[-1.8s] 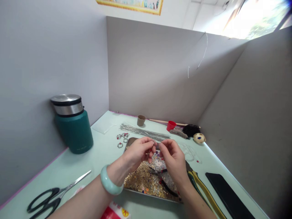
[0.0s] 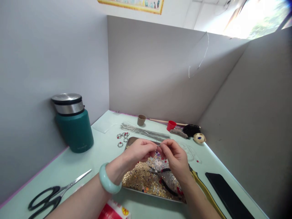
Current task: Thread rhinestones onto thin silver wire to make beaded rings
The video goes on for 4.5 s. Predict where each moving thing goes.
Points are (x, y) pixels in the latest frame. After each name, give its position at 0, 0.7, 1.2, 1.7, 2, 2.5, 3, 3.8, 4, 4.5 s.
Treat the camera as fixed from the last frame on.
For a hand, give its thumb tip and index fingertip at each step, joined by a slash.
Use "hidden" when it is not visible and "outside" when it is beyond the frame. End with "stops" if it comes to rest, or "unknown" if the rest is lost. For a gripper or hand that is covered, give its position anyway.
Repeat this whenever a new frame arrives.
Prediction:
left hand: (158, 148)/(162, 154) (159, 149)/(160, 156) (159, 145)/(159, 146) (156, 149)/(159, 152) (154, 147)/(155, 154) (157, 143)/(157, 149) (158, 144)/(159, 149) (156, 148)/(157, 156) (157, 145)/(156, 153) (157, 143)/(158, 153)
right hand: (162, 145)/(162, 147) (163, 144)/(162, 145) (162, 144)/(161, 142) (166, 142)/(162, 143) (162, 147)/(160, 146) (164, 145)/(163, 147) (166, 143)/(162, 142) (163, 146)/(161, 148) (166, 144)/(165, 141) (160, 145)/(160, 147)

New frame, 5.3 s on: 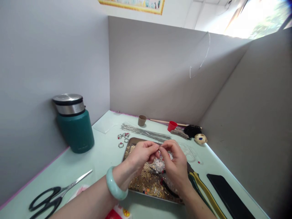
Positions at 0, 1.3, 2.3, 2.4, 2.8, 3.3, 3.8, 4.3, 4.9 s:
thin silver wire ring with rhinestones: (159, 146) (149, 138) (148, 136) (147, 136) (148, 137) (148, 136) (151, 137) (155, 140) (155, 141)
small black-handled pliers: (162, 178) (182, 142) (155, 144) (155, 143) (156, 144) (162, 147) (159, 173) stops
left hand: (161, 146)/(159, 154) (150, 138)/(149, 142) (150, 136)/(150, 141) (149, 136)/(149, 141) (150, 137)/(149, 143) (150, 136)/(150, 139) (152, 138)/(153, 140) (156, 143)/(157, 144) (156, 143)/(156, 146)
right hand: (162, 147)/(162, 150) (180, 136)/(172, 140) (156, 147)/(157, 149) (156, 146)/(157, 148) (158, 147)/(157, 149) (158, 149)/(161, 153) (156, 179)/(156, 168) (160, 139)/(159, 143) (161, 138)/(159, 138)

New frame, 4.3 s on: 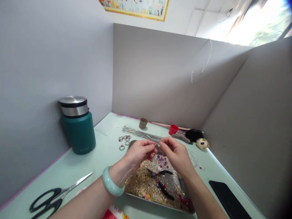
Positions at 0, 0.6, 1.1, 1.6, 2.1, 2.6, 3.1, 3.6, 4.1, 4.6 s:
thin silver wire ring with rhinestones: (156, 144) (157, 145) (156, 143) (157, 144) (157, 144) (160, 147) (160, 149) (160, 149) (163, 154) (162, 153)
left hand: (157, 147)/(158, 148) (158, 147)/(157, 150) (157, 147)/(154, 144) (158, 146)/(157, 145) (158, 144)/(156, 150) (162, 149)/(159, 153) (163, 152)/(162, 156) (161, 151)/(159, 155) (164, 156)/(164, 162) (164, 156)/(166, 162)
right hand: (161, 143)/(160, 146) (162, 142)/(161, 141) (162, 141)/(162, 141) (161, 142)/(161, 144) (160, 143)/(159, 146) (161, 145)/(161, 145) (161, 146)/(162, 149) (164, 142)/(159, 143) (167, 146)/(165, 149) (164, 145)/(165, 150)

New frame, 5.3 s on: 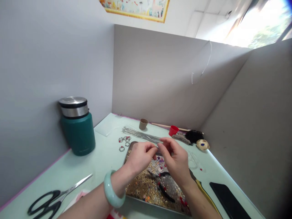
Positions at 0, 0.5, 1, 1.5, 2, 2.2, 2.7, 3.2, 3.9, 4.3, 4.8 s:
left hand: (157, 148)/(157, 158) (155, 143)/(155, 152) (155, 143)/(155, 148) (158, 145)/(157, 149) (156, 143)/(158, 146) (156, 144)/(156, 146) (156, 143)/(156, 150) (157, 146)/(157, 150) (157, 146)/(156, 150) (157, 143)/(155, 148) (160, 147)/(159, 151)
right hand: (162, 145)/(161, 143) (158, 144)/(158, 149) (161, 143)/(161, 148) (160, 145)/(160, 148) (163, 142)/(161, 145) (165, 142)/(161, 148) (159, 146)/(158, 148) (160, 146)/(160, 149) (161, 147)/(159, 150) (160, 148)/(157, 150) (165, 142)/(160, 143)

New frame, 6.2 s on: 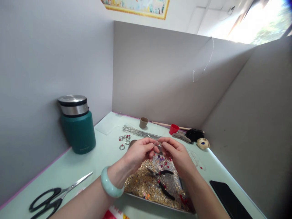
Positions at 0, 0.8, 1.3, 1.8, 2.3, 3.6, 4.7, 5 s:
left hand: (156, 145)/(158, 146) (158, 144)/(157, 147) (158, 144)/(157, 147) (156, 142)/(158, 140) (159, 143)/(161, 140) (159, 142)/(161, 139) (159, 145)/(157, 153) (161, 147)/(159, 156)
right hand: (163, 142)/(159, 141) (167, 141)/(164, 139) (162, 145)/(158, 142) (159, 144)/(156, 145) (161, 143)/(158, 149) (160, 142)/(159, 143) stops

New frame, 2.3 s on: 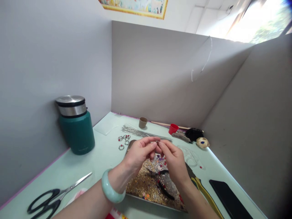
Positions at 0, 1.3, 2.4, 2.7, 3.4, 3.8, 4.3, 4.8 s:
thin silver wire ring with rhinestones: (157, 143) (156, 144) (157, 144) (158, 146) (158, 146) (163, 151) (157, 147) (156, 147)
left hand: (158, 143)/(160, 140) (158, 142)/(160, 139) (158, 145)/(156, 153) (160, 147)/(158, 156) (158, 150)/(158, 158) (164, 153)/(164, 160) (156, 149)/(157, 158) (154, 149)/(155, 157)
right hand: (160, 143)/(157, 149) (159, 142)/(158, 143) (162, 144)/(158, 144) (162, 145)/(158, 144) (160, 145)/(159, 144) (163, 146)/(161, 149) (163, 143)/(158, 141) (161, 146)/(156, 145)

